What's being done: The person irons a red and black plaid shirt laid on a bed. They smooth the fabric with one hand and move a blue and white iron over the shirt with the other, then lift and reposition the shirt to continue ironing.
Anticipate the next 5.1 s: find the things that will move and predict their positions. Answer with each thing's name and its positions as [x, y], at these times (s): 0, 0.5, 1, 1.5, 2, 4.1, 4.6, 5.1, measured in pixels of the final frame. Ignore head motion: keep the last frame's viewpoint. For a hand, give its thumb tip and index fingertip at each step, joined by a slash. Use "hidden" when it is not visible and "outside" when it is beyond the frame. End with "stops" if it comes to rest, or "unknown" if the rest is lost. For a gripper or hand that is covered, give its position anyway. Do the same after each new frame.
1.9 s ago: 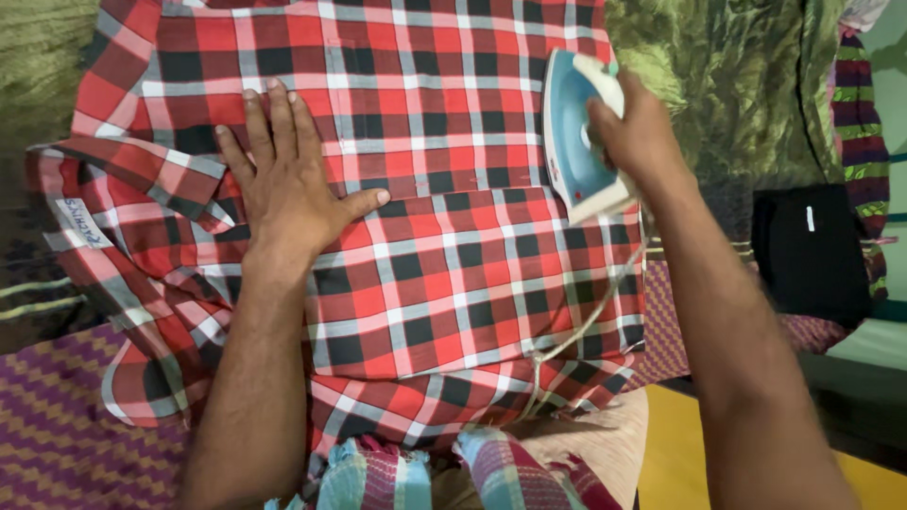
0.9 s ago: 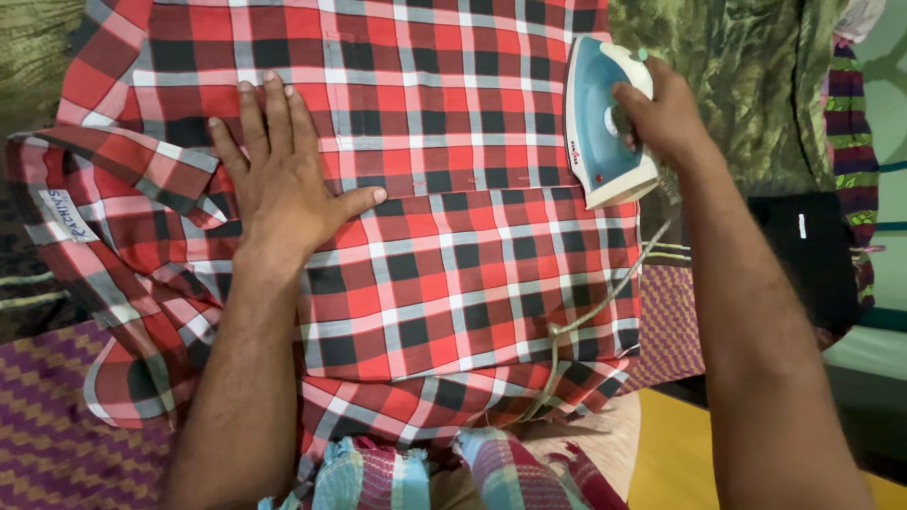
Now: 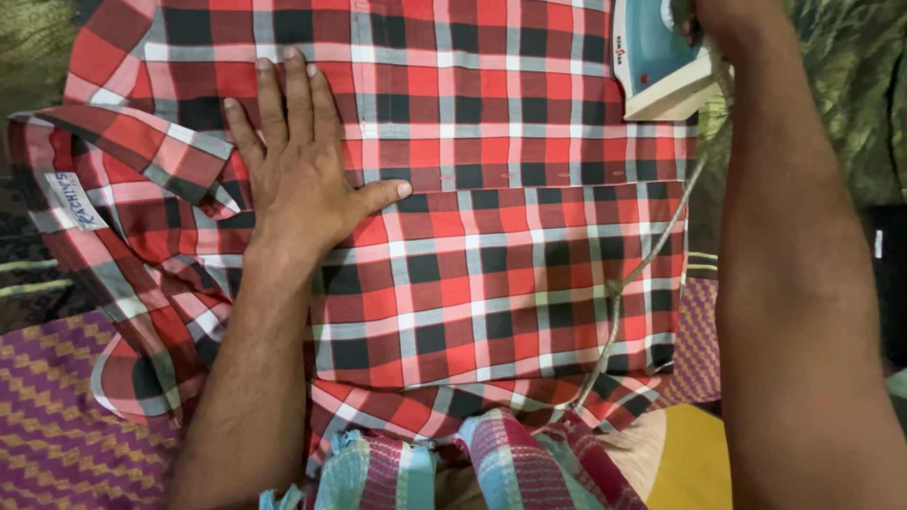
blue and white iron: [663, 42] [667, 110] [680, 94] [687, 84] [722, 187] hidden hidden [561, 18]
left hand: [413, 194]/[311, 78] [402, 197]/[304, 78] [403, 194]/[306, 78] [408, 187]/[308, 75] [401, 192]/[307, 78] [395, 195]/[294, 66] stops
right hand: outside/[692, 9] [682, 68]/[691, 59] [691, 53]/[706, 38] [706, 41]/[714, 28] [727, 152]/[751, 124] unknown

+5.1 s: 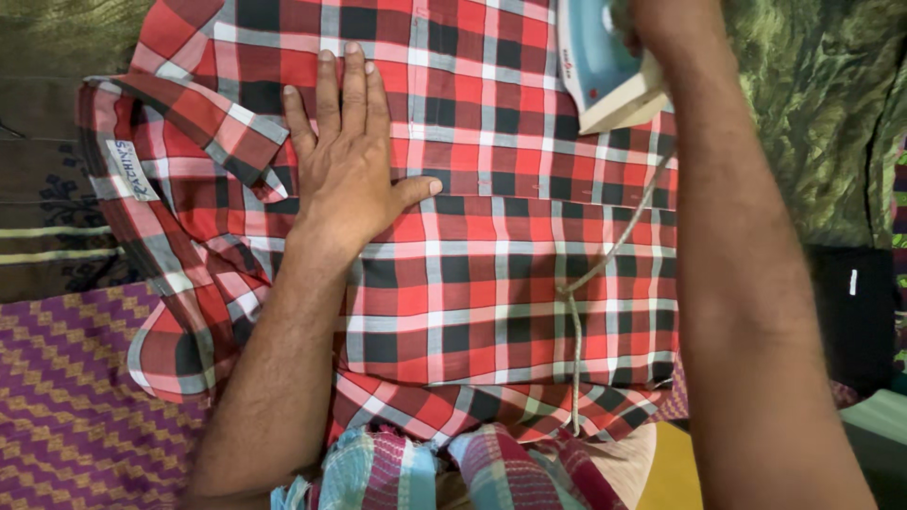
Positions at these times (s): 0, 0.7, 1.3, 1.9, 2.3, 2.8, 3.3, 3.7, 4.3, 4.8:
blue and white iron: [608, 50] [661, 104] [692, 92] [698, 95] [702, 91] [698, 116] [707, 84] [702, 105] [702, 109] [705, 91]
right hand: outside [682, 52]/[685, 40] [717, 32]/[718, 34] [731, 39]/[738, 30] [733, 28]/[728, 35] [729, 66]/[729, 71] [744, 24]/[746, 38] [730, 47]/[730, 52] [730, 54]/[732, 52] [739, 31]/[737, 50]

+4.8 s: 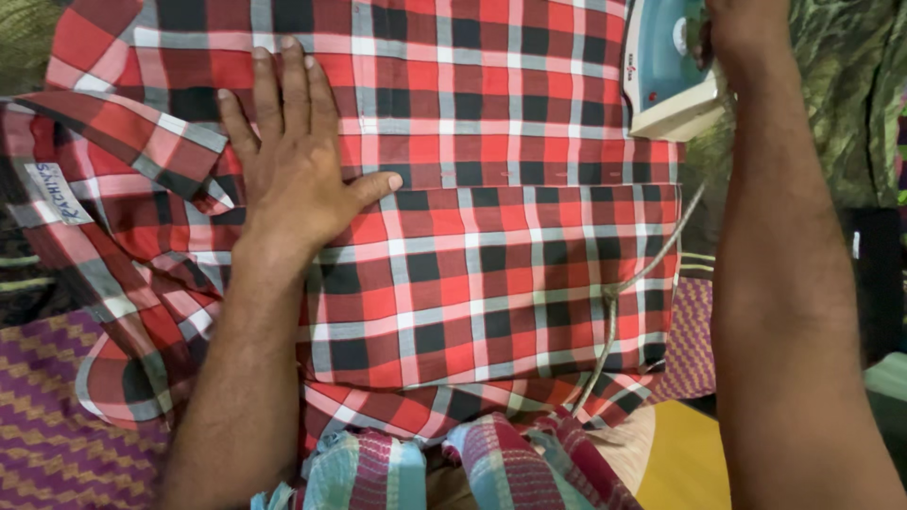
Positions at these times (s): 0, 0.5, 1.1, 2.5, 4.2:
blue and white iron: [675, 52] [676, 108] [662, 189] [651, 61] [558, 13]
right hand: outside/[704, 5] [690, 51]/[693, 65] [681, 152]/[680, 145] outside/[669, 4] outside

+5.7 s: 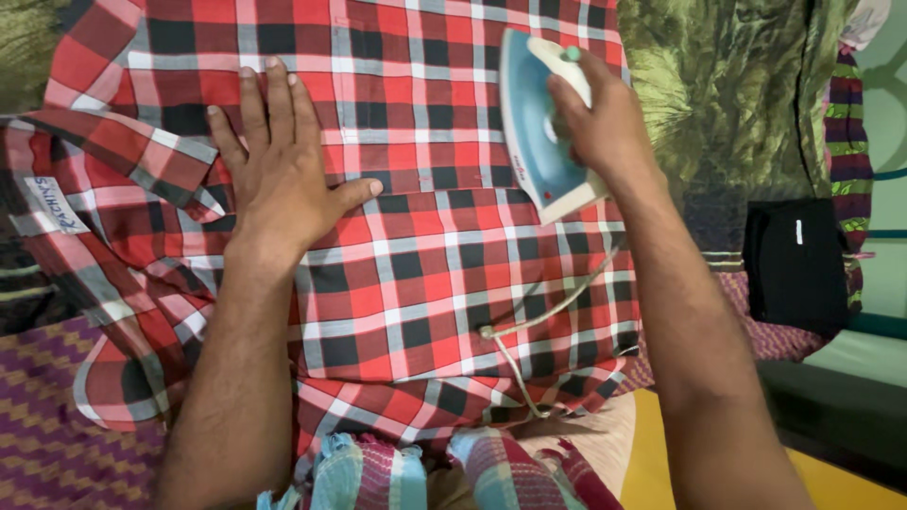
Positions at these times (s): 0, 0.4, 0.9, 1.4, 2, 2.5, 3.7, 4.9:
blue and white iron: [553, 127] [640, 168] [645, 179] [649, 125] [672, 80] hidden [484, 128] [659, 119]
right hand: [552, 82]/[572, 56] [657, 125]/[658, 133] [659, 141]/[660, 136] [670, 75]/[673, 81] [703, 19]/[707, 19] unknown

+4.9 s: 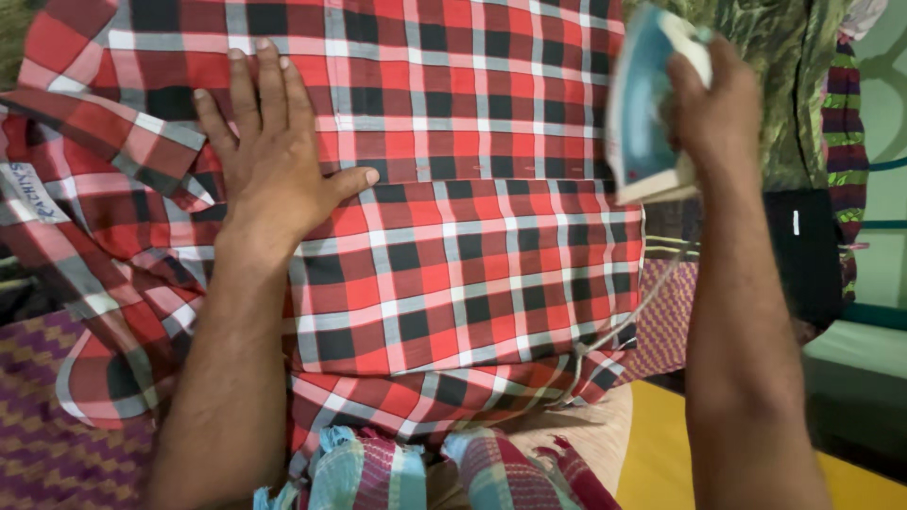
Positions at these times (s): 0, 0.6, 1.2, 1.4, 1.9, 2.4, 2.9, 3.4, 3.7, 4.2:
blue and white iron: [656, 108] [550, 55] [627, 80] [639, 129] [658, 114] [460, 120] [431, 50] [389, 85] [345, 74] [238, 67]
left hand: [374, 175]/[284, 63] [372, 176]/[279, 61] [369, 180]/[273, 61] [369, 180]/[275, 62] [370, 181]/[275, 63] [372, 185]/[276, 64] [372, 181]/[270, 55] [298, 118]/[201, 28] [69, 100]/outside [36, 112]/outside
right hand: [674, 64]/[702, 40] outside/[578, 4] [645, 23]/[646, 27] [654, 77]/[657, 81] [677, 64]/[680, 64] [455, 79]/[470, 32] outside [380, 51]/outside [333, 45]/outside [225, 50]/[200, 10]

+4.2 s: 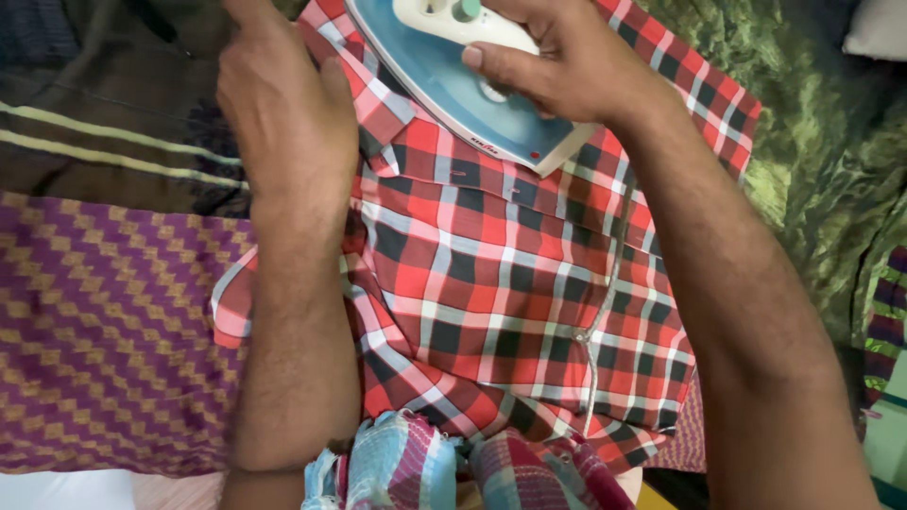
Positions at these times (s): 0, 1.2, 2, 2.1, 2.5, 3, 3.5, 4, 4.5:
blue and white iron: [471, 71] [451, 59] [512, 176] [505, 173] [500, 147] [537, 148] [574, 90] [585, 100] [635, 102]
left hand: [317, 65]/[267, 6] [329, 88]/[341, 64] [312, 95]/[321, 57] [313, 93]/[320, 59] [370, 131]/[312, 46] [402, 89]/outside [490, 171]/[446, 55] stops
right hand: [474, 56]/[459, 23] outside [531, 184]/[512, 134] [526, 185]/[506, 137] [502, 132]/[518, 70] [543, 135]/[562, 69] [589, 39]/outside [601, 53]/[615, 26] [661, 42]/[674, 36]

